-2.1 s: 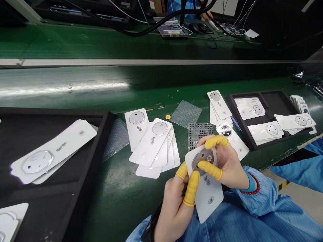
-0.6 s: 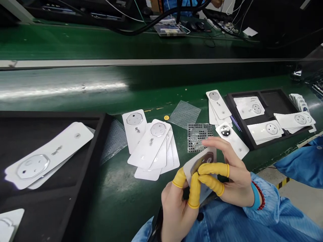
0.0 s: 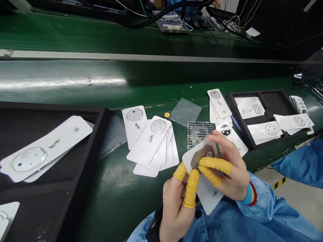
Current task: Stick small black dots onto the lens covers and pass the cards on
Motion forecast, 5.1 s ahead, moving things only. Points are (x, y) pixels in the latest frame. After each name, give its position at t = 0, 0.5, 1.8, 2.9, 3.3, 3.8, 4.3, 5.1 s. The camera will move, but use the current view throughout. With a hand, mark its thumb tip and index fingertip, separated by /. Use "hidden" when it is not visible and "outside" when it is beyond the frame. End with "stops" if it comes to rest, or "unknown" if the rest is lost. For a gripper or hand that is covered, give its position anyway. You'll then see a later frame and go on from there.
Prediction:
white phone back cover with silver camera ring: (204, 175) (206, 180) (204, 184) (207, 185) (208, 186) (203, 182) (203, 192) (202, 195)
left hand: (196, 175)/(204, 160) (198, 175)/(205, 177) (201, 171)/(201, 164) (196, 173)/(200, 180) (194, 173)/(200, 180) (195, 171)/(197, 182) (196, 179)/(201, 183) (194, 179)/(202, 184)
right hand: (203, 168)/(200, 165) (200, 162)/(212, 151) (205, 165)/(207, 155) (209, 165)/(201, 166) (208, 170)/(197, 166) (199, 167)/(193, 163) (207, 175)/(199, 177) (208, 186)/(198, 177)

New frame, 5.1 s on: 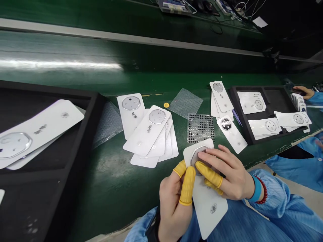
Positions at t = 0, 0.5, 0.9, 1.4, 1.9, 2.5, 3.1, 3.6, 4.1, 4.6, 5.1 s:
white phone back cover with silver camera ring: (206, 187) (199, 175) (220, 153) (255, 108) (256, 110) stops
white phone back cover with black camera lens: (232, 134) (232, 134) (232, 134) (232, 134) (231, 139) (174, 154) (204, 153) (204, 152) (200, 153) (195, 155) (187, 164)
clear sheet of black dot stickers: (201, 128) (201, 128) (201, 128) (201, 128) (201, 128) (204, 129) (199, 131) (199, 131) (199, 131) (203, 135) (212, 136)
left hand: (195, 171)/(203, 177) (189, 161)/(184, 155) unknown
right hand: (209, 179)/(199, 169) (210, 161)/(206, 141) (227, 137)/(225, 127) (249, 118)/(250, 113) (229, 137)/(236, 125) (204, 137)/(201, 136) (206, 144)/(202, 141) (205, 143)/(200, 141) (206, 147)/(198, 144) (217, 133)/(213, 134) (223, 134)/(222, 135)

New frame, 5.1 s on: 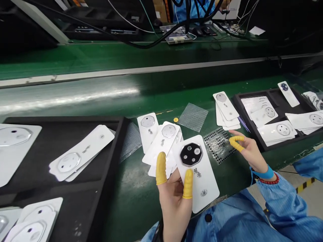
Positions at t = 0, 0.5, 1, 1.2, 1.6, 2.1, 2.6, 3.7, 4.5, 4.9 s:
white phone back cover with black camera lens: (196, 173) (211, 174) (211, 174) (209, 174) (210, 175) (207, 178) (201, 180) (204, 180) stops
left hand: (191, 173)/(160, 153) (209, 177)/(180, 152) (210, 180)/(177, 159) (205, 178)/(182, 156) (207, 178)/(199, 166) (207, 169)/(198, 153) (201, 169)/(187, 157) (184, 162)/(193, 154) (193, 163)/(196, 154) (191, 159)/(198, 164)
right hand: (231, 142)/(230, 143) (211, 164)/(210, 165) (207, 166)/(217, 143) (207, 168)/(216, 141) (211, 165)/(216, 142) (207, 167)/(211, 149) (208, 183)/(206, 178) (204, 165)/(202, 165) (209, 167)/(201, 170) (209, 167)/(201, 172)

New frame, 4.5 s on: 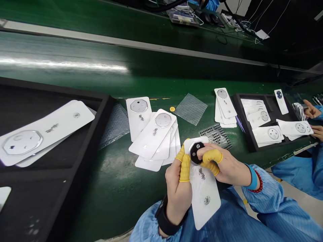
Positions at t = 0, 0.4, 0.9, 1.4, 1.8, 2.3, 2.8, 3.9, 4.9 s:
white phone back cover with black camera lens: (202, 179) (202, 178) (204, 179) (205, 183) (206, 177) (208, 176) (213, 174) (269, 159) (260, 161)
left hand: (191, 157)/(195, 148) (189, 153)/(195, 159) (190, 156)/(196, 157) (188, 167)/(192, 157) (193, 166)/(193, 147) (194, 166)/(198, 155) (199, 160)/(200, 149) (262, 145)/(250, 132) (253, 147)/(245, 135)
right hand: (206, 162)/(200, 165) (206, 163)/(199, 168) (213, 163)/(223, 163) (212, 176)/(206, 170) (208, 169)/(211, 167) (210, 161)/(211, 166) (217, 162)/(216, 168) (279, 155)/(283, 154) (266, 154)/(265, 151)

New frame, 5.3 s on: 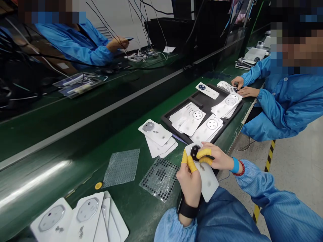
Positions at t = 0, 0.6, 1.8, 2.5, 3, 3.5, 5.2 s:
white phone back cover with black camera lens: (203, 171) (204, 170) (208, 167) (237, 127) hidden hidden hidden
clear sheet of black dot stickers: (160, 179) (160, 179) (160, 179) (160, 179) (160, 179) (143, 200) (156, 190)
left hand: (191, 158)/(188, 152) (191, 156)/(194, 155) (192, 159)/(187, 151) (222, 130)/(217, 126) (139, 212)/(158, 198) (142, 205)/(150, 194) outside
right hand: (200, 161)/(196, 160) (200, 159)/(196, 159) (202, 162)/(206, 161) (247, 135)/(246, 141) (196, 173)/(191, 168) (161, 204)/(147, 202) unknown

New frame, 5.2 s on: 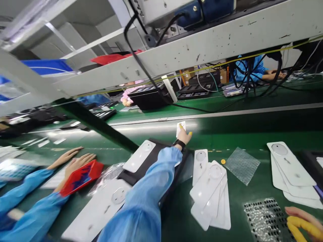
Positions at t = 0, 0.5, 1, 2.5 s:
white phone back cover with gray camera ring: (181, 128) (201, 150) (239, 190) outside

